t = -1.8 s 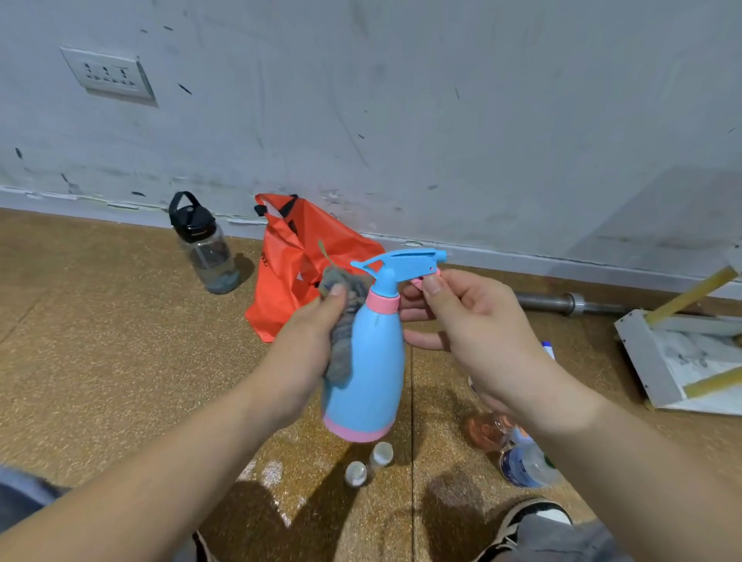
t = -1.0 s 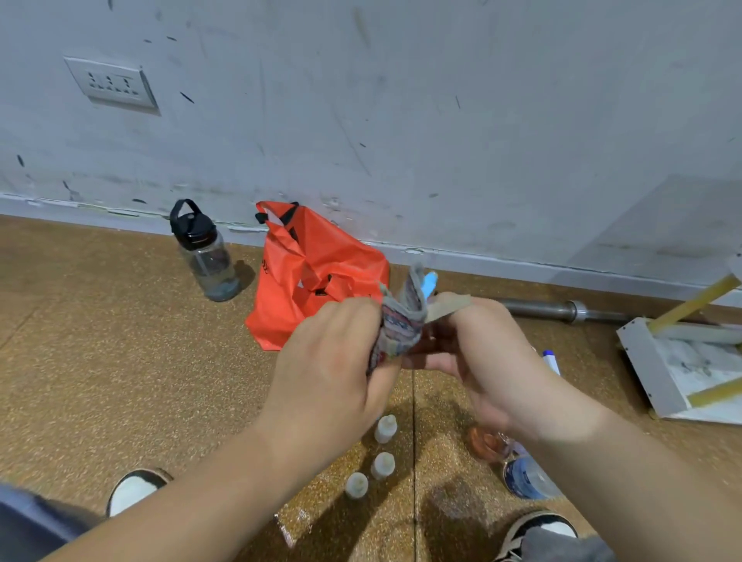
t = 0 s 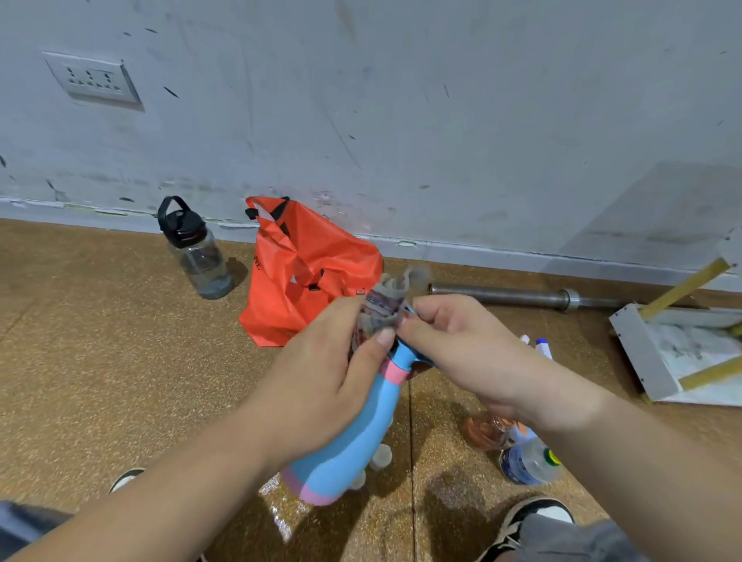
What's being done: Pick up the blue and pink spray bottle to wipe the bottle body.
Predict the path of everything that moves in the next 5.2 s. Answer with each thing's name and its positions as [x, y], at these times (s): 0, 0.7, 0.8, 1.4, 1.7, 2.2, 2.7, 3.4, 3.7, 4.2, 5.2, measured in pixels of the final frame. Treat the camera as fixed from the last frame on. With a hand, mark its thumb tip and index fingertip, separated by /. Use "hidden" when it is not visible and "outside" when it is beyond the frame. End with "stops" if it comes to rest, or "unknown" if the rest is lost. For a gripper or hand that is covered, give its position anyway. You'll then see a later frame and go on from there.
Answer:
blue and pink spray bottle: [357, 429] [402, 392] [409, 400] [407, 386] [403, 372] [392, 376] [410, 344] [419, 292] [389, 361] [405, 356] [375, 396]
grey striped cloth: [383, 311] [304, 315] [318, 263] [332, 324] [346, 366] [347, 361] [349, 414] [398, 321] [341, 369] [338, 430] [341, 367]
left hand: [382, 328]/[384, 326] [284, 273]/[310, 288] [341, 290]/[349, 297] [317, 283]/[346, 296] [342, 314]/[367, 337] [367, 355]/[375, 366] [355, 380]/[373, 399] [403, 357]/[401, 311] [356, 345]/[362, 363] [347, 362]/[381, 377] [351, 353]/[375, 371]
right hand: [391, 316]/[377, 332] [383, 319]/[404, 344] [379, 333]/[398, 352] [392, 317]/[416, 340] [404, 304]/[404, 324] [400, 304]/[396, 325] [416, 274]/[417, 297] [407, 321]/[413, 320] [399, 314]/[404, 308] [452, 306]/[445, 315] [391, 311]/[399, 331]

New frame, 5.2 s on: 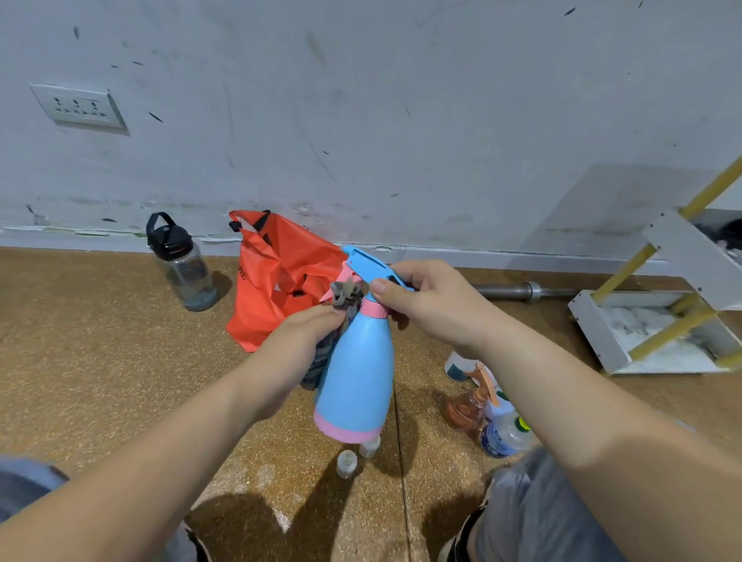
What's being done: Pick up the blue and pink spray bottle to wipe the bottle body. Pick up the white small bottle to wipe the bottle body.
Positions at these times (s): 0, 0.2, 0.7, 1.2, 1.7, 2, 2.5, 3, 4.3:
blue and pink spray bottle: [361, 359] [361, 376] [394, 370] [441, 431] [468, 454] stops
grey striped cloth: [330, 336] [325, 365] [351, 375] [362, 452] [358, 506] [336, 512] [320, 528] [346, 497] [315, 400]
small white bottle with blue label: [347, 463] [347, 463] [347, 463] [347, 463] [347, 463] [347, 463] [347, 463] [348, 461] [368, 346]
left hand: [338, 326]/[359, 335] [367, 324]/[390, 343] [366, 345]/[368, 371] [382, 422]/[372, 448] [375, 470]/[367, 486] [353, 471]/[346, 488] [339, 481]/[313, 509] [346, 461]/[343, 449] [344, 345]/[339, 332]
right hand: [369, 282]/[377, 302] [377, 284]/[368, 301] [400, 301]/[410, 321] [453, 404]/[450, 412] [485, 438]/[485, 440] [471, 454]/[484, 466] [367, 483]/[370, 483] [377, 470]/[375, 488] [355, 377]/[355, 354]

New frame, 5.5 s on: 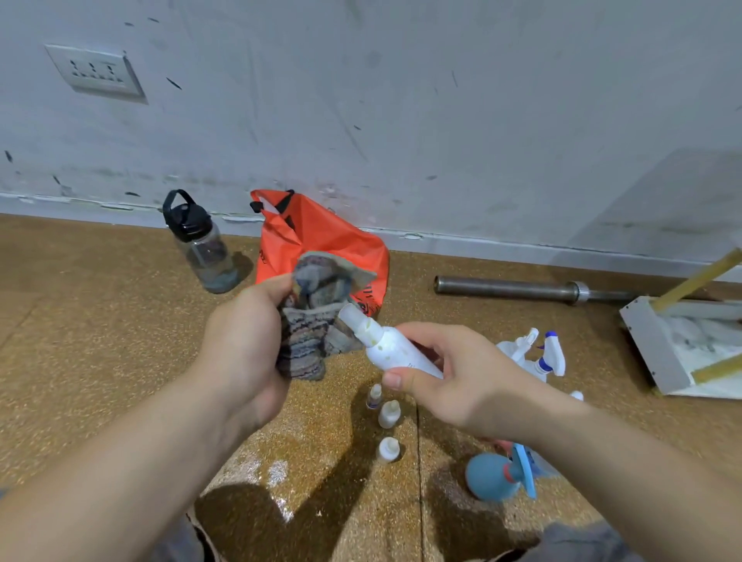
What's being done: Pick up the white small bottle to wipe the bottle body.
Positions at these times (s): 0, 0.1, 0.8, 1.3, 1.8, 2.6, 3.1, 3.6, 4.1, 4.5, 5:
grey striped cloth: [315, 315] [313, 302] [324, 300] [380, 383] [356, 343] [353, 353] [382, 306] [380, 296] [356, 328] [415, 392] [414, 332]
small white bottle with blue label: [394, 350] [393, 347] [402, 349] [403, 359] [392, 372] [395, 353] [403, 364] [409, 355] [382, 346] [388, 379] [423, 325]
left hand: [302, 284]/[326, 285] [296, 266]/[323, 269] [281, 256]/[321, 265] [380, 326]/[400, 337] [363, 300]/[389, 305] [338, 302]/[386, 309] [393, 310]/[387, 281] [391, 302]/[417, 286] [364, 315]/[410, 330] [382, 335]/[431, 365] [419, 365]/[419, 339]
right hand: [385, 374]/[389, 371] [385, 370]/[395, 371] [391, 352]/[402, 369] [382, 377]/[399, 354] [371, 352]/[365, 376] [380, 349]/[375, 360] [392, 361]/[379, 352] [403, 361]/[391, 347] [377, 372]/[377, 342] [415, 305]/[400, 309] [419, 309]/[425, 313]

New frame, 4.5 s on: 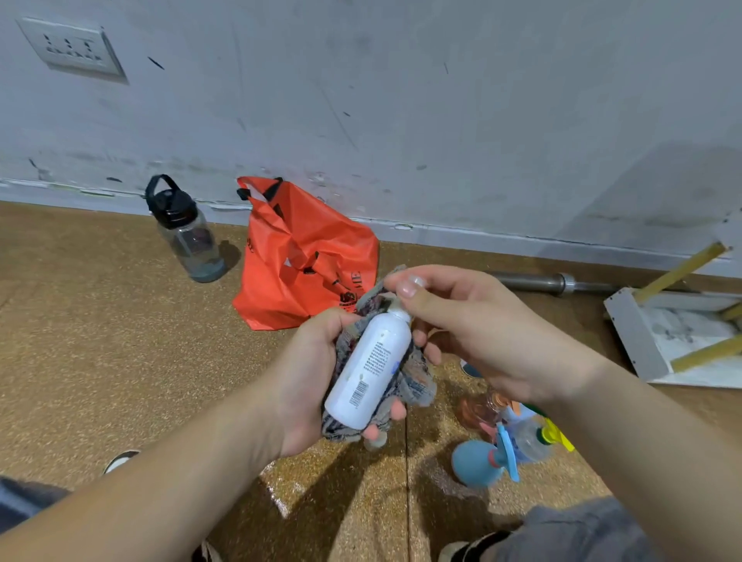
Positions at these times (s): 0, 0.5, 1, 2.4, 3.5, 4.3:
grey striped cloth: [400, 377] [400, 317] [399, 309] [367, 366] [369, 301] [358, 395]
small white bottle with blue label: [373, 364] [410, 311] hidden [405, 305] [398, 322] [383, 323]
left hand: [368, 320]/[416, 350] [404, 350]/[405, 325] [398, 342]/[403, 308] [348, 311]/[376, 315] [363, 319]/[386, 318] [364, 328]/[390, 329]
right hand: [402, 290]/[386, 294] [406, 295]/[411, 299] [404, 301]/[410, 302] [448, 258]/[447, 280] [429, 271]/[430, 292] [423, 273]/[416, 274]

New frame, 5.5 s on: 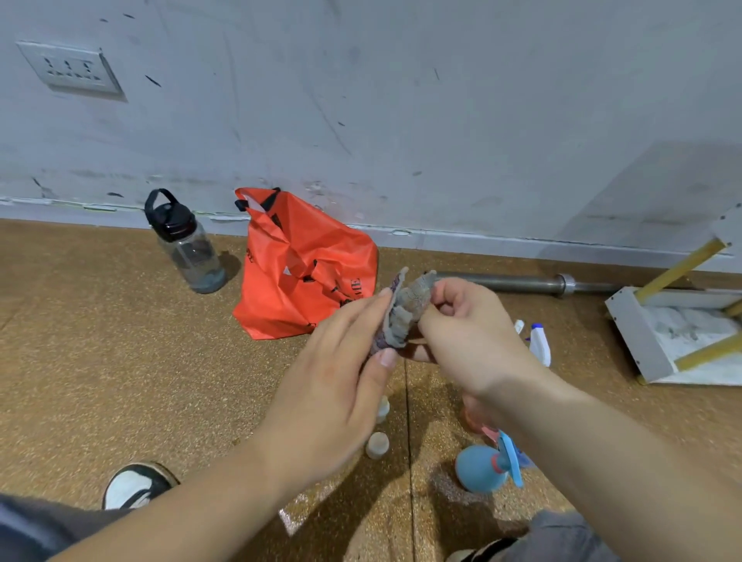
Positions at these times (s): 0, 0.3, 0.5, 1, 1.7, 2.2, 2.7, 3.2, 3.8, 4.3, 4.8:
grey striped cloth: [402, 311] [367, 384] [362, 384] [339, 305] [350, 383] [352, 391] [369, 387] [352, 414] [365, 301] [349, 425] [332, 358]
small white bottle with blue label: [384, 320] [385, 318] [384, 313] [384, 324] [378, 330] [382, 343] [395, 348] [391, 343] [379, 365] [367, 346] [378, 334]
left hand: [386, 349]/[390, 298] [326, 319]/[361, 319] [337, 319]/[371, 326] [335, 310]/[361, 318] [347, 325]/[373, 332] [351, 324]/[372, 338] [361, 341]/[393, 342] [359, 364]/[376, 375] [360, 319]/[391, 321] [356, 358]/[387, 381] [317, 312]/[347, 337]
right hand: [412, 312]/[402, 309] [431, 275]/[429, 290] [426, 278]/[417, 266] [415, 276]/[424, 309] [411, 282]/[410, 290] [390, 294]/[402, 312] [401, 298]/[399, 306] [415, 290]/[416, 305] [392, 316]/[390, 319] [391, 327]/[381, 300] [375, 338]/[372, 317]

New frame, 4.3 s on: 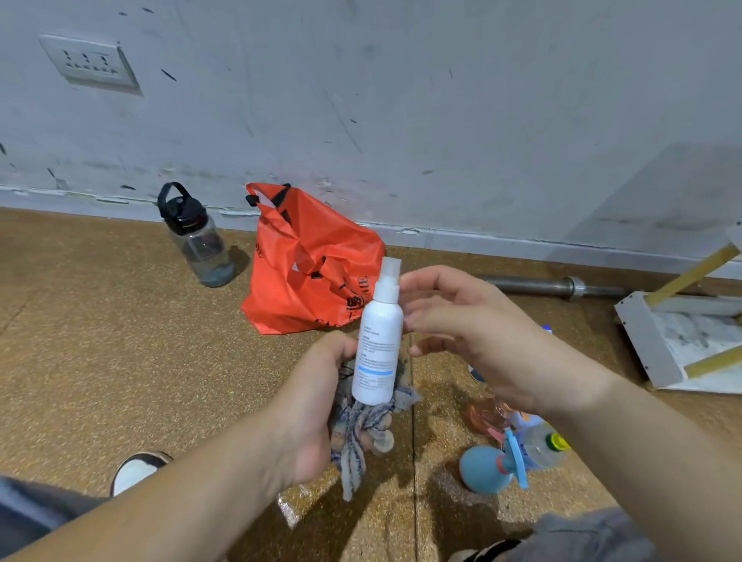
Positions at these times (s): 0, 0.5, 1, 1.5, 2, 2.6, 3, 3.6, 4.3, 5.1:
grey striped cloth: [359, 419] [345, 353] [366, 286] [373, 299] [346, 341] [377, 420] [369, 289] [381, 420] [389, 325] [390, 321]
small white bottle with blue label: [379, 342] [391, 330] [389, 360] [395, 371] [382, 362] [389, 342] [402, 352] [401, 341] [408, 349] [404, 355]
left hand: [367, 354]/[398, 378] [331, 306]/[359, 332] [366, 300]/[389, 308] [384, 319]/[399, 323] [341, 295]/[373, 303] [370, 336]/[406, 360] [374, 296]/[402, 290] [382, 334]/[415, 351] [365, 301]/[404, 322] [414, 329]/[422, 309]
right hand: [405, 324]/[395, 296] [388, 334]/[385, 313] [369, 362]/[381, 356] [394, 365]/[399, 369] [373, 361]/[371, 349] [397, 315]/[386, 317] [384, 351]/[391, 332] [388, 328]/[403, 322] [404, 301]/[431, 330] [413, 304]/[415, 317]

